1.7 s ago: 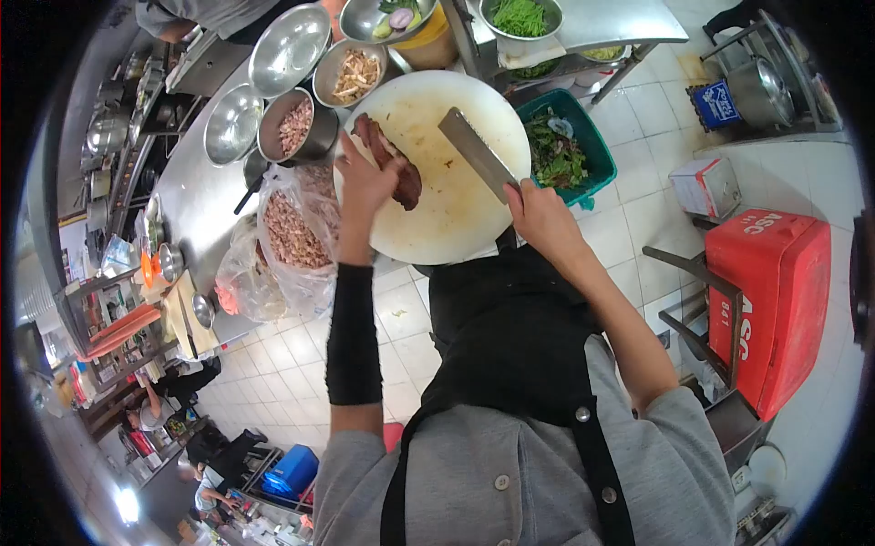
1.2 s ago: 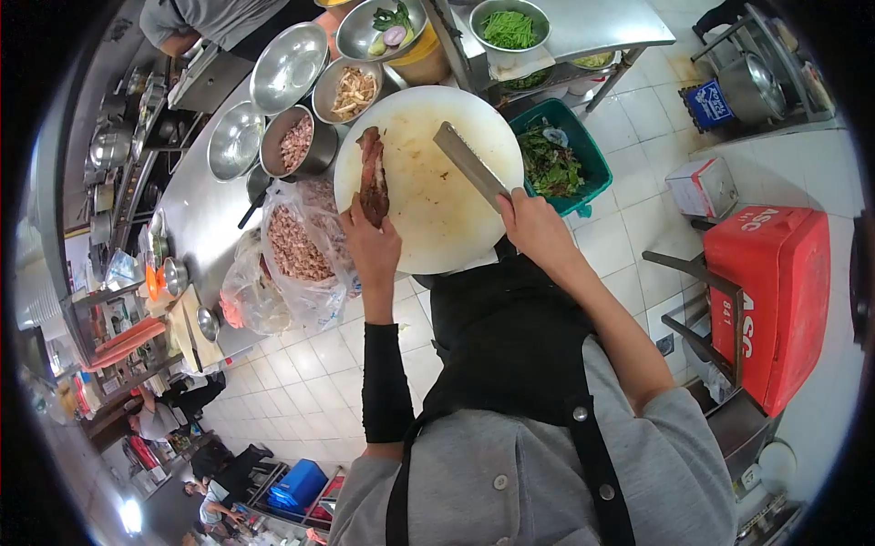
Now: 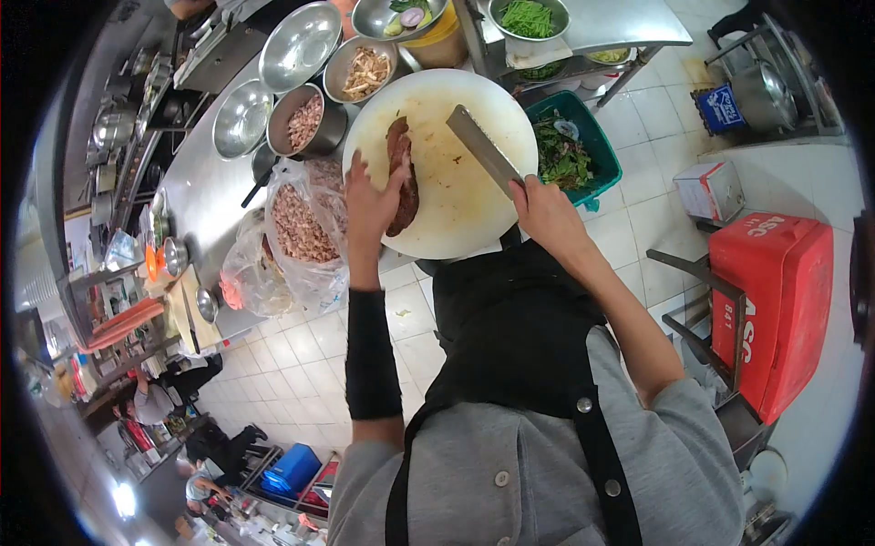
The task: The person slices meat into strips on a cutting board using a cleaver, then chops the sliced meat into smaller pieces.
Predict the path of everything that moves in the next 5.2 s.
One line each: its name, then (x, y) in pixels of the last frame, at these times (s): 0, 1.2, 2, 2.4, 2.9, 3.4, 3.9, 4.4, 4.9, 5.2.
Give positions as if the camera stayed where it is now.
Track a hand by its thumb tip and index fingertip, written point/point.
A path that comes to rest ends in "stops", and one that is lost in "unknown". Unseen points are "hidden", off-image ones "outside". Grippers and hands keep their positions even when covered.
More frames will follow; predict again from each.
steel cleaver: (485, 152) (437, 175) (422, 174) (420, 156) (427, 158) (407, 123) (427, 129) (420, 128) (508, 103) (501, 116)
long piece of cooked meat: (402, 175) (411, 181) (409, 184) (414, 180) (396, 162) (397, 145) (398, 149) (408, 158) (393, 174) (407, 165)
left hand: (402, 171)/(356, 152) (416, 196)/(393, 163) (419, 192)/(393, 171) (428, 188)/(406, 165) (401, 167)/(372, 144) (389, 133)/(364, 124) (389, 142)/(370, 134) (398, 148)/(387, 146) (379, 163)/(365, 160) (404, 158)/(384, 150)
right hand: (513, 186)/(528, 195) (487, 233)/(506, 235) (483, 225)/(487, 218) (475, 208)/(480, 204) (483, 206)/(490, 206) (440, 148)/(459, 159) (459, 156)/(481, 168) (442, 164)/(458, 177) (523, 140)/(535, 153) (530, 161)/(546, 174)

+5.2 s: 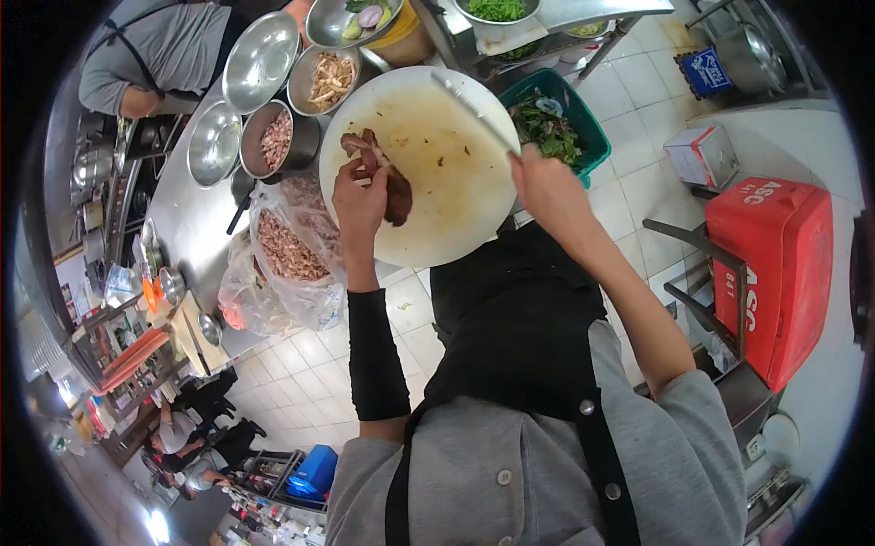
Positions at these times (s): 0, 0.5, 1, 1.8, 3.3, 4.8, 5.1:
steel cleaver: (476, 115) (511, 114) (483, 136) (454, 164) (476, 123) (417, 196) (404, 173)
long piece of cooked meat: (384, 175) (399, 155) (413, 169) (404, 155) (385, 183) (370, 171) (372, 150)
left hand: (380, 169)/(358, 162) (406, 183)/(418, 154) (430, 171)/(429, 140) (414, 171)/(411, 159) (373, 207)/(377, 168) (377, 211)/(371, 201) (402, 212)/(394, 194)
right hand: (512, 161)/(530, 172) (534, 156)/(547, 169) (515, 178)/(531, 187) (488, 194)/(509, 202) (506, 160)/(525, 167) (465, 218)/(491, 214) (443, 184)/(466, 179)

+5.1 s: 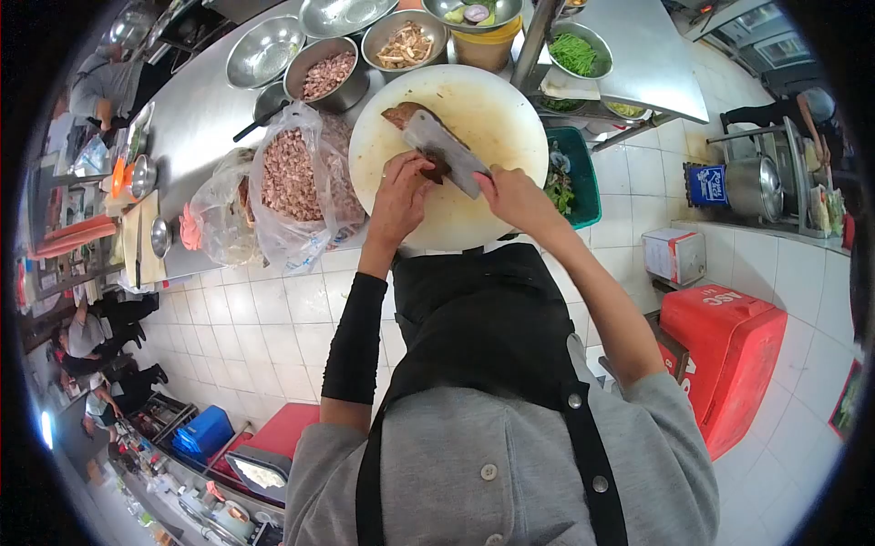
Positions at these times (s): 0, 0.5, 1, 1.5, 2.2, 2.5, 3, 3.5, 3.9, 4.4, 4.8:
steel cleaver: (446, 153) (472, 169) (451, 167) (453, 179) (449, 182) (430, 158) (445, 174) (430, 152) (443, 173) (433, 162) (438, 144)
small portion of meat in strips: (432, 169) (448, 188) (447, 186) (444, 188) (441, 190) (441, 185) (439, 184) (444, 182) (445, 178) (447, 170) (432, 175)
left hand: (427, 187)/(431, 166) (434, 201)/(440, 181) (432, 198)/(440, 182) (430, 199)/(438, 183) (427, 198)/(433, 184) (427, 191)/(429, 178) (421, 186)/(426, 177) (421, 187)/(427, 174) (420, 189)/(428, 176) (417, 184)/(424, 170) (409, 175)/(415, 159)
right hand: (477, 177)/(495, 182) (499, 205)/(517, 216) (478, 199)/(501, 210) (488, 213)/(515, 222) (484, 216)/(509, 225) (458, 190)/(482, 199) (478, 210)/(503, 221) (454, 187)/(477, 196) (471, 208)/(496, 221) (460, 198)/(485, 213) (468, 181)/(493, 194)

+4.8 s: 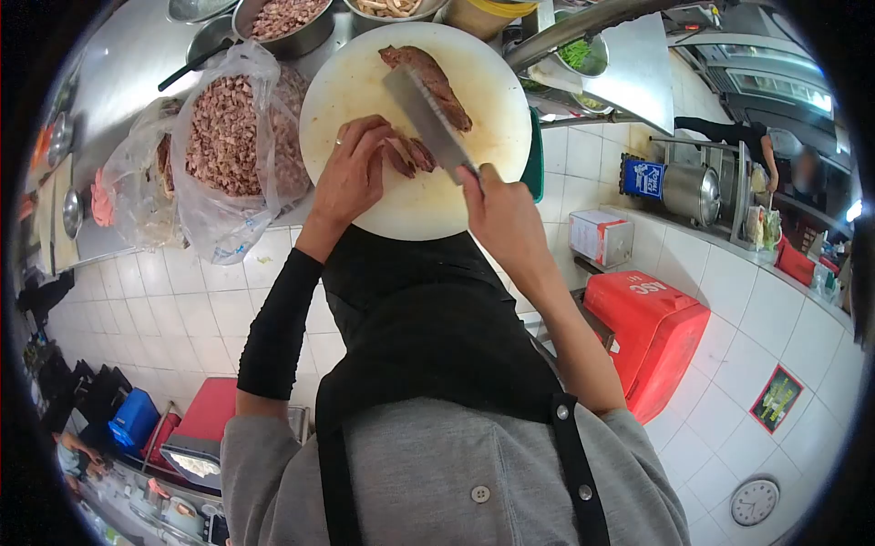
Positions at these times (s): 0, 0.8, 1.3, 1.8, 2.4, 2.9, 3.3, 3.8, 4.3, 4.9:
steel cleaver: (429, 121) (433, 114) (454, 133) (441, 122) (443, 122) (439, 121) (420, 108) (440, 136) stops
small portion of meat in strips: (410, 156) (418, 157) (436, 158) (436, 158) (438, 165) stops
left hand: (381, 152)/(393, 133) (378, 156)/(386, 142) (416, 179)/(440, 154) (432, 175)/(440, 162) (428, 184)/(443, 157) (413, 177)/(423, 162) (413, 167)/(459, 137) (407, 171)/(451, 138) (408, 172)/(455, 138) (416, 179)/(454, 142)
right hand: (461, 174)/(482, 190) (462, 174)/(483, 192) (485, 179)/(502, 194) (472, 166)/(493, 180) (472, 168)/(494, 180) (462, 168)/(485, 185) (444, 167)/(465, 176) (548, 522)/(602, 500) (533, 545)/(573, 523) (483, 241)/(485, 205)

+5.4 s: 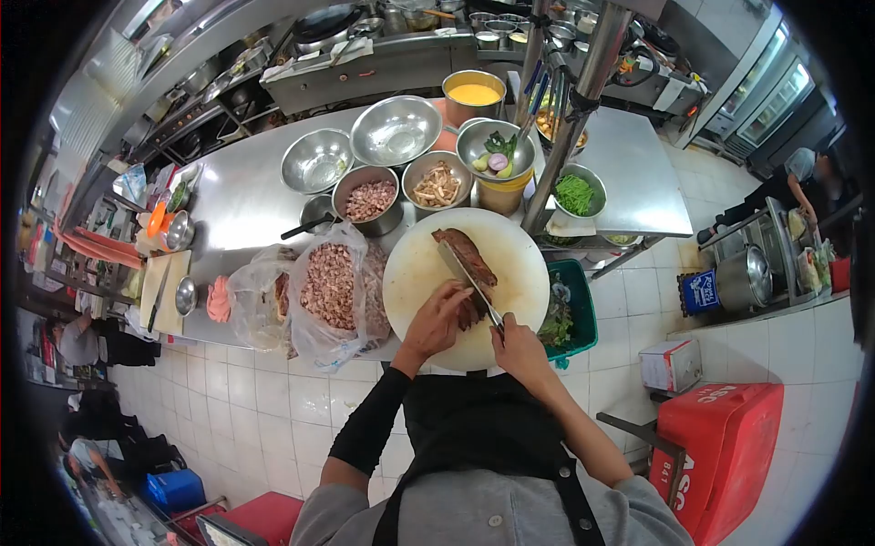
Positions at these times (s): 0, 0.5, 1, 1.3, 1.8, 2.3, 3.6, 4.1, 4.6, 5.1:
steel cleaver: (469, 283) (464, 278) (472, 287) (472, 299) (462, 284) (453, 281) (451, 292) (448, 285) (445, 291) (456, 301)
left hand: (457, 317)/(472, 290) (454, 329)/(466, 302) (458, 330)/(471, 308) (459, 329)/(468, 311) (448, 323)/(454, 308) (446, 319)/(450, 310) (445, 323)/(450, 314) (433, 322)/(443, 306) (434, 331)/(442, 321) (440, 331)/(446, 319)
right hand: (494, 333)/(506, 329) (485, 315)/(501, 313) (496, 321)/(515, 327) (497, 335)/(516, 342) (483, 316)/(503, 321) (476, 313)/(496, 319) (475, 324)/(495, 330) (470, 315)/(490, 317) (465, 325)/(485, 326) (481, 335)/(499, 338)

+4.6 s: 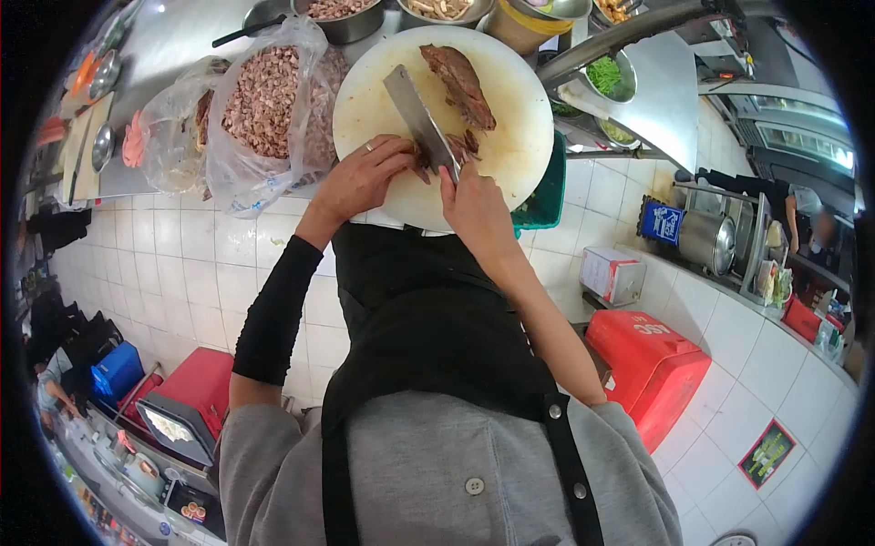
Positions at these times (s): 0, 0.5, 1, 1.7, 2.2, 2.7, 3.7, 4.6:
steel cleaver: (421, 121) (434, 137) (416, 127) (392, 129) (536, 115) (448, 200) (482, 127) (483, 111)
long piece of cooked meat: (459, 85) (459, 85) (459, 85) (459, 85) (459, 85) (464, 89) (417, 127) (425, 110)
left hand: (396, 171)/(412, 161) (405, 173)/(416, 158) (386, 176)/(396, 162) (387, 171)/(395, 161) (420, 145)/(449, 108) (432, 84)/(491, 69) (398, 135)/(416, 102) (418, 135)/(401, 116)
right hand: (442, 172)/(465, 179) (460, 189)/(482, 200) (442, 189)/(464, 200) (422, 179)/(444, 188) (542, 182)/(548, 202) (490, 241)/(506, 244) (497, 182)/(510, 192) (488, 164)/(506, 170)

